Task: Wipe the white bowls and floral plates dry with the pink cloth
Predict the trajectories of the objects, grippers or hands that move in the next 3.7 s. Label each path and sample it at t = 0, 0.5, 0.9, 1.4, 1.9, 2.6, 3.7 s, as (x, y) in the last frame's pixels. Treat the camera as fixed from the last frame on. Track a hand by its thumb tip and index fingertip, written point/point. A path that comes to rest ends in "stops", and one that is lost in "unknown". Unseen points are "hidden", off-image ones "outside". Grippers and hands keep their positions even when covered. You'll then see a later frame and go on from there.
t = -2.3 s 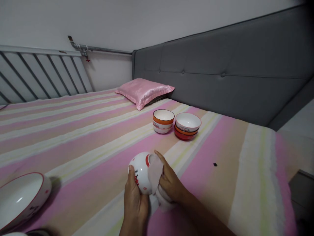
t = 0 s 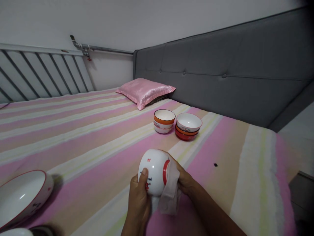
white bowl with red rim: (154, 172) (149, 170) (139, 164) (165, 172) (169, 183) stops
pink cloth: (170, 189) (171, 186) (179, 180) (201, 180) (205, 218) (203, 229) (209, 234)
left hand: (149, 168)/(154, 167) (145, 163)/(148, 160) (150, 168)/(147, 172) (196, 203)/(194, 211) outside/(168, 220) outside/(168, 227) outside/(151, 220)
right hand: (162, 171)/(160, 152) (167, 175)/(161, 153) (180, 161)/(174, 155) (206, 182)/(205, 162) (221, 234)/(211, 214) outside/(211, 223) outside/(215, 226)

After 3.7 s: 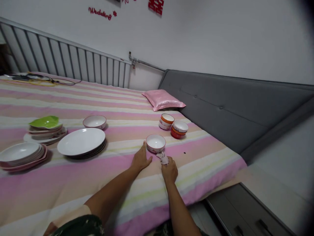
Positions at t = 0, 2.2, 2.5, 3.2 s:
white bowl with red rim: (156, 144) hidden (164, 145) (172, 149)
pink cloth: (163, 158) (166, 156) (171, 157) (203, 157)
right hand: (164, 161)/(167, 158) (165, 158)/(166, 155) (168, 155)/(165, 154) (204, 155)/(207, 150)

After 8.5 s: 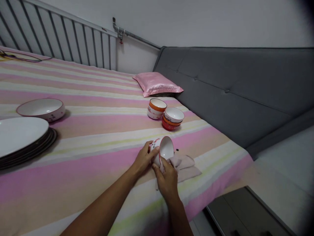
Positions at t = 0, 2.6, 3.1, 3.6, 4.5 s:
pink cloth: (183, 168) (183, 168) (182, 168) (170, 167) (169, 166)
left hand: (159, 147)/(159, 143) (164, 159)/(158, 144) (156, 154)/(155, 146) (152, 150)/(154, 146) (152, 153)/(149, 141)
right hand: (156, 164)/(156, 156) (158, 171)/(163, 155) (159, 169)/(168, 151) (168, 162)/(175, 156) (162, 160)/(166, 157)

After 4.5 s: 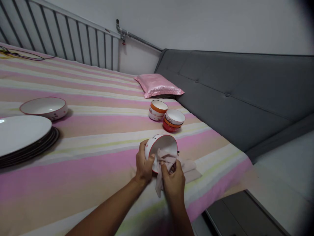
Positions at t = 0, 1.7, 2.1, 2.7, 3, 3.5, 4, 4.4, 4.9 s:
white bowl with red rim: (161, 151) (161, 150) (161, 152) (167, 156) (170, 161) (158, 181) (160, 175) (156, 156) (165, 151)
pink cloth: (170, 167) (165, 167) (167, 165) (168, 169) (172, 171) (172, 177) (172, 169) (160, 167) (164, 170)
left hand: (155, 154)/(152, 142) (150, 151)/(152, 148) (152, 154)/(151, 142) (160, 160)/(159, 143) (162, 162)/(165, 146) (156, 175)/(165, 162) (154, 173)/(160, 157) (145, 156)/(149, 143) (156, 158)/(153, 139)
right hand: (164, 162)/(168, 159) (170, 156)/(180, 148) (162, 157)/(168, 153) (164, 158)/(168, 153) (175, 160)/(175, 155) (174, 172)/(170, 158) (171, 165)/(171, 160) (160, 157)/(159, 159) (163, 156)/(164, 154)

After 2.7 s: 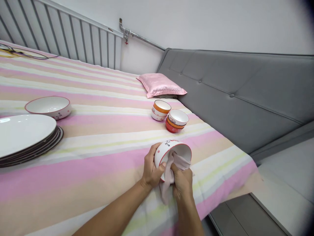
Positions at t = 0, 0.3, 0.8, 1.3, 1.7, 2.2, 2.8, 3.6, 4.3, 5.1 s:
white bowl with red rim: (172, 157) (175, 162) (163, 183) (165, 177) (161, 157) (170, 153) (166, 164) (166, 164) (163, 161) (160, 153)
pink cloth: (173, 170) (177, 173) (177, 179) (177, 171) (164, 168) (169, 172) (178, 170) (179, 171) (173, 169) (163, 164)
left hand: (166, 162)/(165, 144) (169, 164)/(171, 147) (162, 177)/(171, 164) (160, 175)/(165, 158) (151, 158)/(154, 144) (162, 160)/(159, 139) (161, 163)/(166, 150) (164, 160)/(167, 148) (157, 162)/(163, 147) (149, 154)/(153, 141)
right hand: (170, 159)/(173, 154) (180, 161)/(179, 156) (179, 174)/(175, 160) (176, 166)/(175, 161) (164, 158)/(163, 160) (168, 157)/(169, 155) (181, 161)/(176, 149) (181, 161)/(178, 152) (176, 158)/(171, 155) (159, 158)/(157, 159)

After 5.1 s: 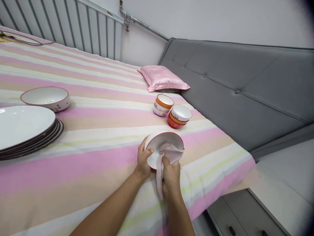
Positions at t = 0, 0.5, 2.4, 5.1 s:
white bowl with red rim: (164, 149) (170, 148) hidden (147, 133)
pink cloth: (167, 161) (172, 160) (161, 163) (168, 160)
left hand: (154, 150)/(157, 137) (163, 150)/(164, 136) unknown
right hand: (163, 154)/(160, 155) (171, 153)/(168, 154) (157, 159)/(157, 145) (183, 168)/(172, 154)

